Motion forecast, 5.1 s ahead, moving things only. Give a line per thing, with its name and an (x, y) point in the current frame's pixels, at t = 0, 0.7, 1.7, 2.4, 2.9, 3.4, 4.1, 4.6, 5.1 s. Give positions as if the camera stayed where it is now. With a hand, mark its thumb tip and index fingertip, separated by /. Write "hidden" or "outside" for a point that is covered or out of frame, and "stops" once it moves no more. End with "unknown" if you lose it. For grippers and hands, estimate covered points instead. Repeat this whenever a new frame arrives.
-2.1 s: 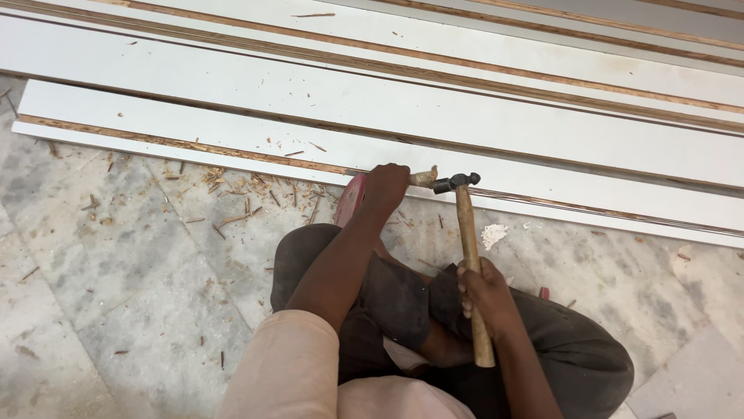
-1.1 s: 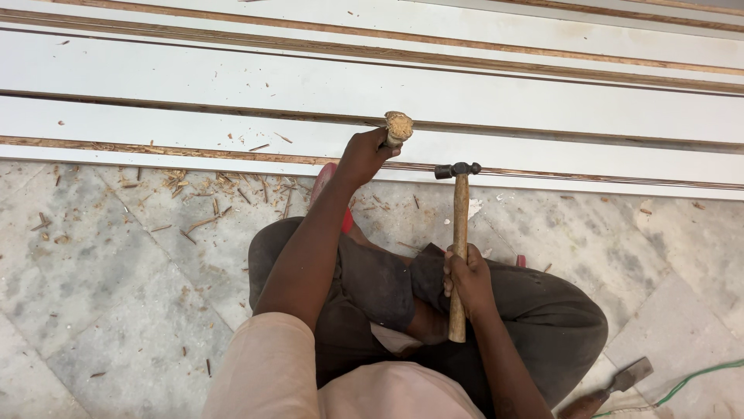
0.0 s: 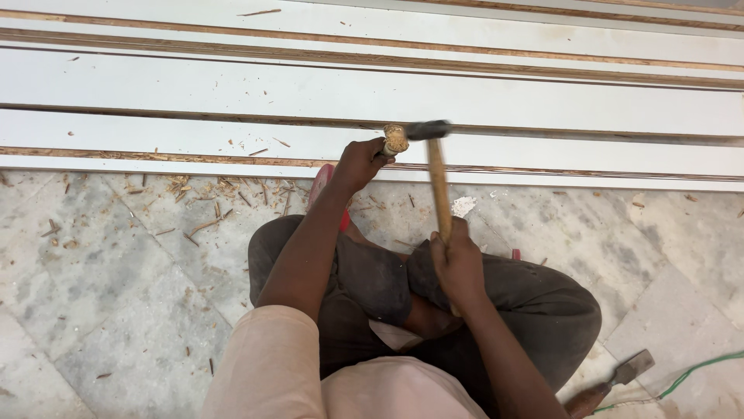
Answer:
ball-peen hammer with wooden handle: (443, 209) (456, 213) (484, 217) (504, 219) (483, 227) (479, 228) (474, 224) (438, 192) (493, 195)
chisel with frayed wooden handle: (382, 154) (379, 161) (398, 163) (383, 139) (384, 136) (380, 134) (382, 136) (383, 144) (397, 153)
left hand: (392, 158)/(388, 152) (389, 160)/(386, 152) (405, 165)/(407, 165) (392, 146)/(390, 138) (392, 144)/(386, 139) (387, 140)/(384, 132) (389, 141)/(386, 134) (391, 152)/(387, 145) (403, 158)/(402, 152)
right hand: (431, 234)/(445, 224) (446, 238)/(450, 237) (470, 240)/(470, 237) (485, 241)/(485, 240) (464, 247)/(465, 249) (461, 248)/(462, 249) (456, 243)/(457, 242) (436, 209)/(446, 201) (473, 222)/(474, 219)

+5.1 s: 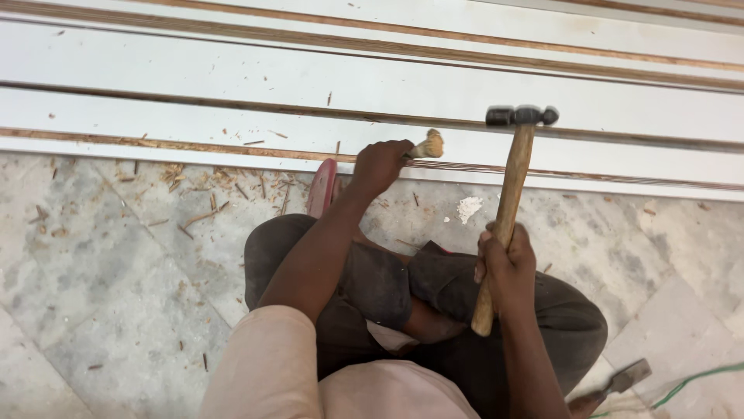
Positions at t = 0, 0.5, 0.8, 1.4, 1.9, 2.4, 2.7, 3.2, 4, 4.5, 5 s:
ball-peen hammer with wooden handle: (508, 209) (511, 216) (477, 228) (515, 216) (538, 212) (497, 218) (487, 229) (520, 214) (523, 213) (525, 208) (528, 205)
left hand: (411, 159)/(411, 152) (397, 154)/(399, 147) (409, 164)/(415, 162) (414, 166)/(415, 166) (405, 161)/(412, 159) (408, 158)/(414, 156) (408, 160)/(412, 160) (402, 160)/(411, 155) (396, 161)/(406, 157) (401, 159)/(409, 154) (402, 158)/(405, 153)
right hand: (484, 237)/(486, 233) (490, 242)/(491, 238) (465, 249)/(468, 248) (483, 244)/(485, 241) (512, 240)/(513, 236) (483, 245)/(483, 239) (475, 249)/(476, 248) (483, 243)/(485, 240) (493, 237)/(492, 235) (485, 237)/(488, 232) (503, 229)/(504, 226)

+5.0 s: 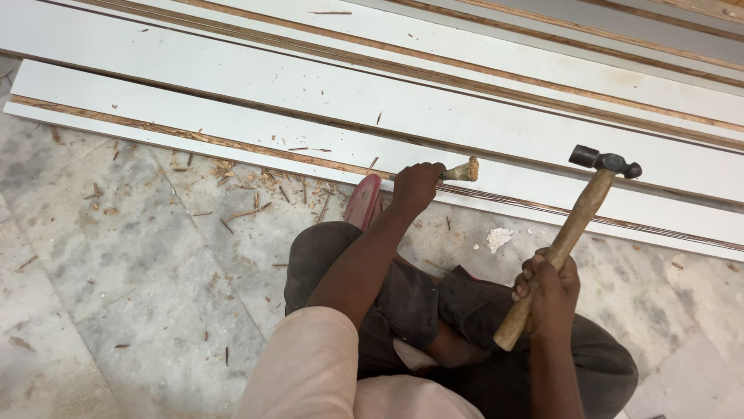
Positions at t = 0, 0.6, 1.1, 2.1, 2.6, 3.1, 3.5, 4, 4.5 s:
ball-peen hammer with wooden handle: (566, 239) (506, 246) (527, 237) (517, 258) (557, 248) (474, 278) (485, 275) (476, 272) (465, 298)
chisel with frayed wooden handle: (435, 175) (435, 175) (431, 177) (435, 180) (430, 179) (427, 173) (429, 182) (414, 187) (411, 144)
left hand: (438, 179)/(442, 174) (434, 178)/(441, 176) (429, 180)/(438, 177) (435, 181)/(443, 177) (430, 181)/(438, 178) (423, 174)/(430, 172) (422, 183)/(432, 178) (418, 186)/(423, 185) (425, 149)/(417, 145)
right hand: (539, 259)/(539, 256) (488, 262)/(490, 259) (509, 259)/(509, 258) (501, 271)/(501, 271) (531, 268)/(532, 265) (469, 288)/(468, 292) (482, 284)/(476, 285) (467, 283)/(468, 290) (462, 296)/(457, 304)

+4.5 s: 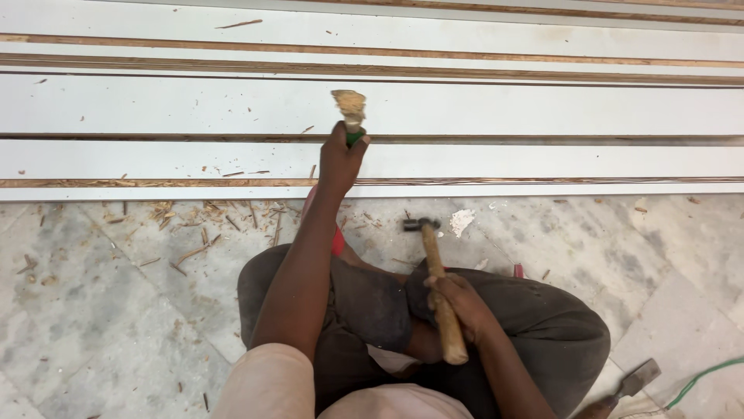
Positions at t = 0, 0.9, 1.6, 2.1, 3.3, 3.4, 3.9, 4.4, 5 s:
ball-peen hammer with wooden handle: (438, 277) (406, 293) (406, 293) (406, 293) (406, 293) (406, 293) (406, 293) (406, 293) (424, 275)
chisel with frayed wooden handle: (352, 135) (370, 146) (370, 150) (364, 150) (378, 157) (378, 157) (380, 156) (383, 156) (389, 156)
left hand: (367, 138)/(359, 134) (386, 152)/(376, 146) (386, 149)/(376, 139) (383, 150)/(376, 143) (394, 159)/(382, 146) (395, 160)/(382, 151) (397, 159)/(386, 148) (401, 159)/(383, 139) (404, 162)/(389, 147)
right hand: (431, 278)/(429, 287) (511, 233)/(524, 215) (457, 250)/(461, 239) (456, 251)/(460, 241) (455, 253)/(459, 243) (455, 253)/(459, 244) (454, 254)/(459, 244) (421, 250)/(424, 256) (416, 279)/(414, 278)

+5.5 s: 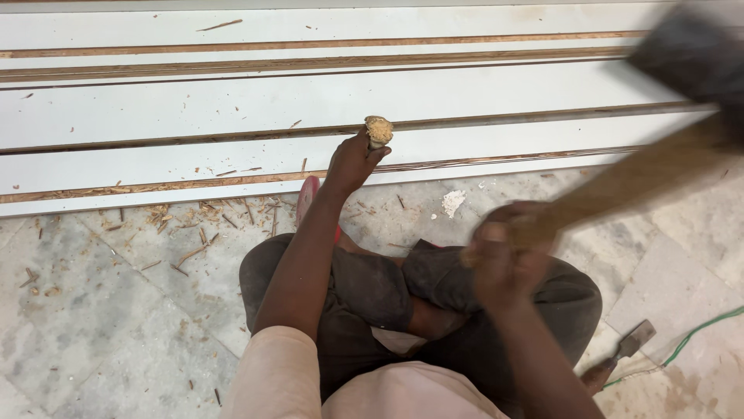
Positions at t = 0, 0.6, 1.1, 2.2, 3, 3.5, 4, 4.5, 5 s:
ball-peen hammer with wooden handle: (622, 180) (463, 180) (448, 202) (475, 244) (465, 238) (461, 237) (482, 164) (502, 167) (518, 177)
chisel with frayed wooden handle: (372, 147) (372, 148) (377, 153) (403, 168) (368, 138) (370, 141) (371, 146) (376, 149) (383, 156)
left hand: (388, 149)/(375, 140) (388, 152)/(372, 142) (387, 160)/(379, 143) (419, 174)/(411, 169) (384, 134)/(383, 136) (388, 139)/(386, 135) (388, 146)/(386, 138) (393, 152)/(388, 141) (399, 162)/(397, 148)
right hand: (492, 220)/(487, 220) (444, 227)/(454, 216) (438, 235)/(445, 235) (463, 262)/(464, 272) (452, 262)/(453, 266) (449, 260)/(451, 265) (453, 217)/(462, 213) (461, 219)/(468, 216) (466, 229)/(473, 227)

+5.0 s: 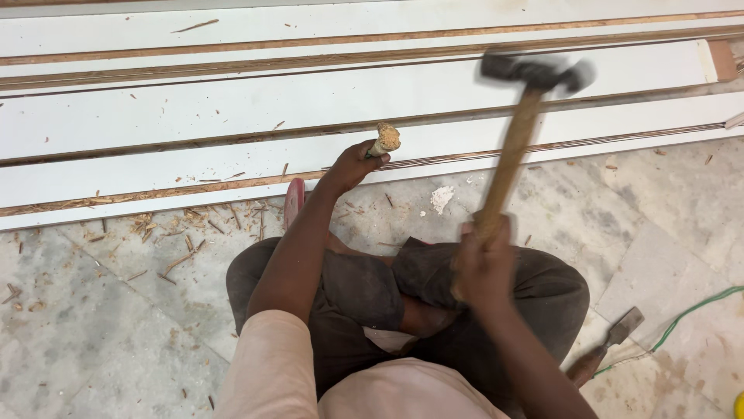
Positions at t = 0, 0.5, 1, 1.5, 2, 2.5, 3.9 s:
ball-peen hammer with wooden handle: (506, 172) (465, 205) (457, 228) (455, 223) (464, 220) (487, 205) (473, 232)
chisel with frayed wooden handle: (372, 152) (379, 158) (383, 166) (382, 163) (381, 162) (374, 160) (376, 158)
left hand: (389, 158)/(386, 144) (395, 165)/(386, 154) (404, 174)/(392, 171) (403, 167)/(391, 167) (402, 166)/(389, 164) (392, 165)/(380, 165) (408, 160)/(398, 144)
right hand: (455, 227)/(462, 223) (441, 242)/(446, 244) (451, 253)/(454, 255) (443, 250)/(447, 253) (453, 248)/(454, 250) (467, 238)/(469, 239) (459, 259)/(459, 259)

